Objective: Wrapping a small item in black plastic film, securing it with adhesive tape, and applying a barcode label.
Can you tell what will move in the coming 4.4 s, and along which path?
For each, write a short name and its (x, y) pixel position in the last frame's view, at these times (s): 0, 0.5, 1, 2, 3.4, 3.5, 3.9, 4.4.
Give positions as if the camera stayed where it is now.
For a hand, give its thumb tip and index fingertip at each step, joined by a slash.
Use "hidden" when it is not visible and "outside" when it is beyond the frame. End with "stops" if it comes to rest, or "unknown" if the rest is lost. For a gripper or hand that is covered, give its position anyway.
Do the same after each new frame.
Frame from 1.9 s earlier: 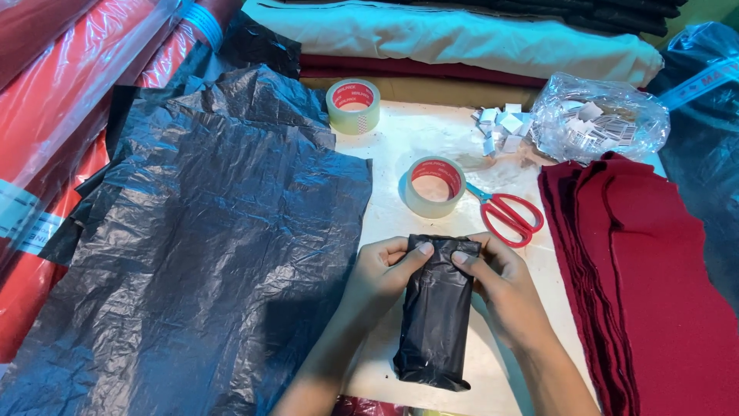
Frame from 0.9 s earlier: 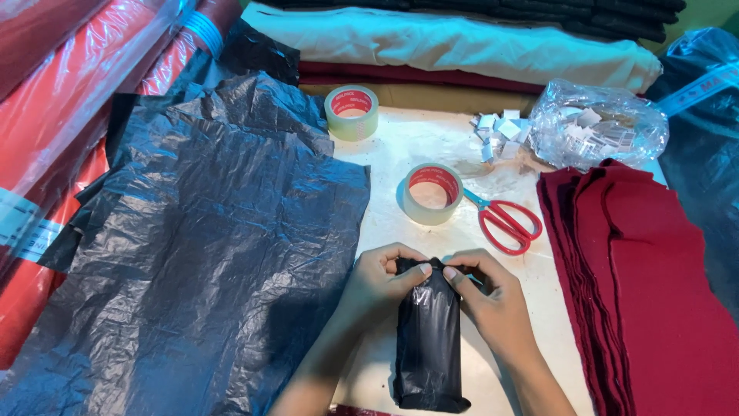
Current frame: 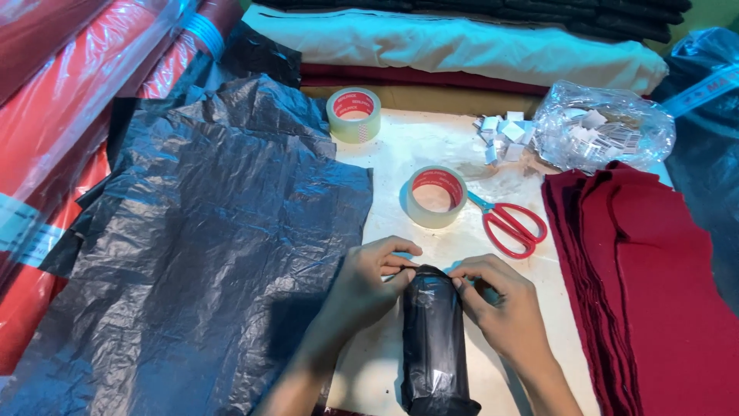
clear tape roll with red core: (435, 196) (435, 196) (435, 196) (435, 196) (436, 204) (433, 210) (432, 215) (426, 216)
left hand: (410, 272)/(420, 256) (418, 268)/(430, 266) (415, 282)/(421, 268) (415, 286)/(416, 277) (421, 214)/(428, 203) (426, 213)/(438, 195) (446, 254)/(427, 179) (429, 255)/(435, 185)
right hand: (458, 281)/(448, 276) (457, 288)/(445, 273) (456, 295)/(451, 285) (441, 309)/(436, 280) (449, 217)/(439, 203) (455, 216)/(444, 202) (466, 221)/(459, 202) (457, 223)/(454, 215)

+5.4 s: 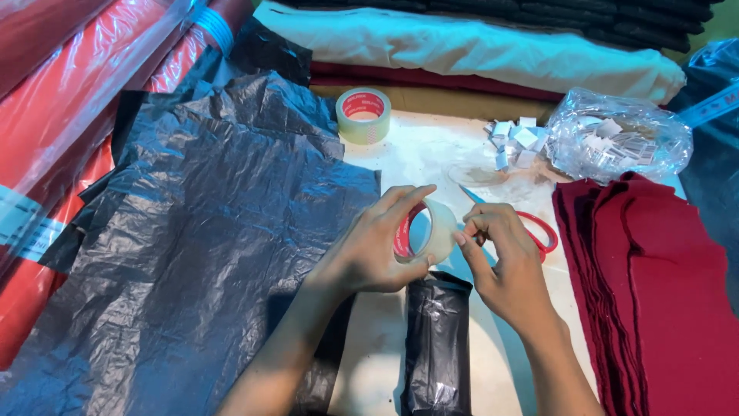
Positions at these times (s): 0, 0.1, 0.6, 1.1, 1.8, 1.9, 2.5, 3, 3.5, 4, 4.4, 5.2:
clear tape roll with red core: (425, 232) (420, 233) (410, 237) (404, 235) (409, 238) (413, 240) (415, 239) (413, 238) (413, 238) (414, 238) (413, 245) (433, 214)
red-handled scissors: (517, 223) (517, 223) (517, 223) (517, 223) (512, 226) (513, 227) (514, 226) (487, 211) (484, 208) (508, 205) (497, 228) (513, 242)
cut strip of clear tape: hidden hidden hidden hidden hidden hidden hidden hidden (412, 196) (411, 180) (403, 187) (391, 202)
left hand: (429, 260)/(440, 187) (428, 259)/(438, 191) (412, 239)/(413, 197) (412, 229)/(404, 209) (415, 229)/(420, 189) (421, 231)/(425, 190) (416, 231)/(427, 193) (416, 232)/(426, 191) (415, 231)/(425, 187) (418, 232)/(425, 194) (416, 246)/(423, 212) (401, 238)/(395, 191)
right hand: (461, 229)/(469, 235) (457, 233)/(461, 235) (447, 231)/(452, 235) (435, 195)/(450, 183) (515, 246)/(520, 215) (516, 250)/(522, 218) (503, 263)/(496, 200) (483, 241)/(466, 193) (492, 230)/(469, 193) (512, 215)/(506, 196) (502, 241)/(505, 213) (439, 239)/(437, 231)

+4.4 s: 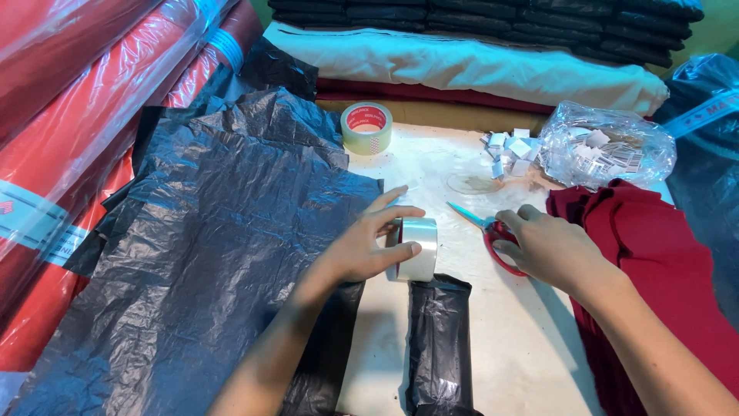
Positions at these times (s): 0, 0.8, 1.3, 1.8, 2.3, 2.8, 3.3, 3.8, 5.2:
clear tape roll with red core: (415, 248) (433, 219) (432, 228) stops
red-handled scissors: (493, 231) (505, 242) stops
cut strip of clear tape: (404, 194) (394, 207) (445, 262) (465, 272) (464, 272) (459, 273) (450, 280) (455, 279) (436, 279)
left hand: (417, 248)/(423, 217) (404, 240)/(397, 197) (426, 279)/(431, 247) (426, 284)/(422, 273) (438, 289)/(435, 275) (438, 287)/(437, 285) (442, 296)/(434, 298) (437, 300)/(441, 295) (436, 317)/(438, 302)
right hand: (498, 245)/(501, 218) (439, 243)/(437, 235) (461, 264)/(451, 266) (468, 283)/(477, 272) (471, 287)/(481, 262) (459, 296)/(466, 267) (458, 303)/(459, 276) (467, 305)/(465, 274) (452, 282)/(449, 292)

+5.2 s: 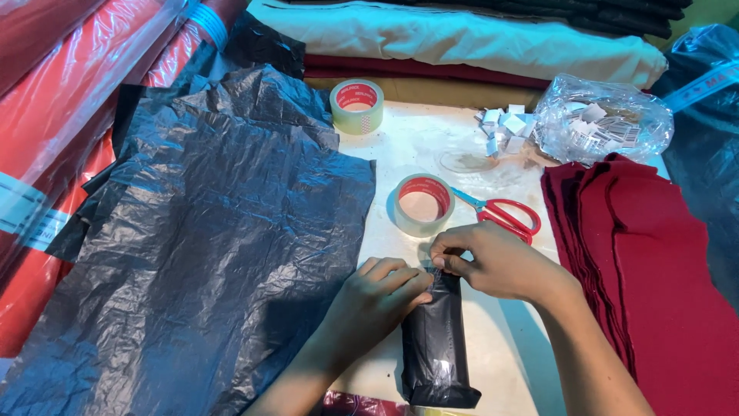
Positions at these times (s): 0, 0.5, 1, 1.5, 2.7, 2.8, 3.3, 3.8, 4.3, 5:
black plastic-wrapped package: (435, 337) (437, 339) (437, 340) (436, 344) (457, 275) (446, 287) (449, 287) (453, 297) (450, 294) (457, 279)
cut strip of clear tape: (427, 259) (428, 264) (429, 277) (436, 281) hidden hidden hidden hidden hidden hidden
left hand: (427, 296)/(428, 281) (429, 320)/(431, 295) (428, 321)/(432, 291) (438, 319)/(433, 282) (382, 276)/(383, 242) (368, 278)/(369, 248) (401, 298)/(389, 279) (395, 312)/(402, 279) (440, 326)/(428, 272) (453, 302)/(438, 255)
right hand: (443, 261)/(440, 271) (437, 267)/(441, 275) (442, 276)/(424, 270) (451, 291)/(443, 268) (477, 301)/(467, 271) (453, 322)/(434, 295) (501, 310)/(508, 282) (501, 325)/(510, 282) (464, 334)/(470, 277) (456, 303)/(453, 263)

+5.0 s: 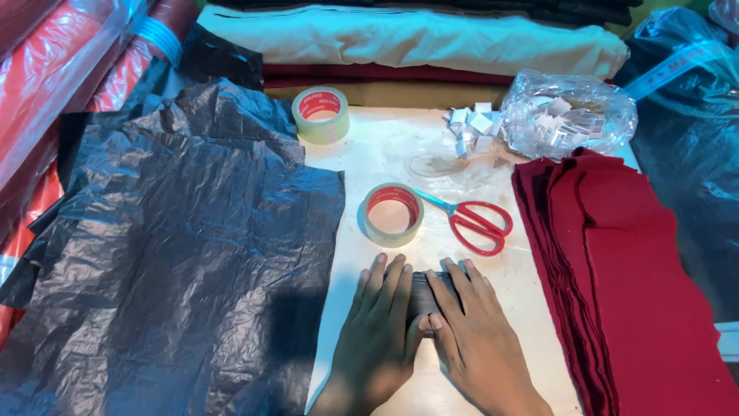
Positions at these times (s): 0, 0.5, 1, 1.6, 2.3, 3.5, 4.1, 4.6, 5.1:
black plastic-wrapped package: (425, 300) (426, 308) (427, 311) (443, 319) stops
small white barcode label: hidden hidden hidden hidden (484, 163) (444, 222) (440, 246) stops
left hand: (429, 316)/(412, 267) (401, 312)/(403, 273) (362, 309)/(370, 282) (497, 193)/(521, 183) (472, 168)/(476, 162) (440, 228)/(442, 216) (434, 260)/(440, 250) (435, 265)/(443, 251) (431, 260)/(439, 249)
right hand: (433, 315)/(429, 273) (446, 321)/(448, 270) (477, 319)/(478, 273) (572, 91)/(560, 84) (489, 167)/(490, 157) (443, 228)/(438, 216) (445, 254)/(439, 246) (449, 257)/(442, 250) (446, 251)/(435, 254)

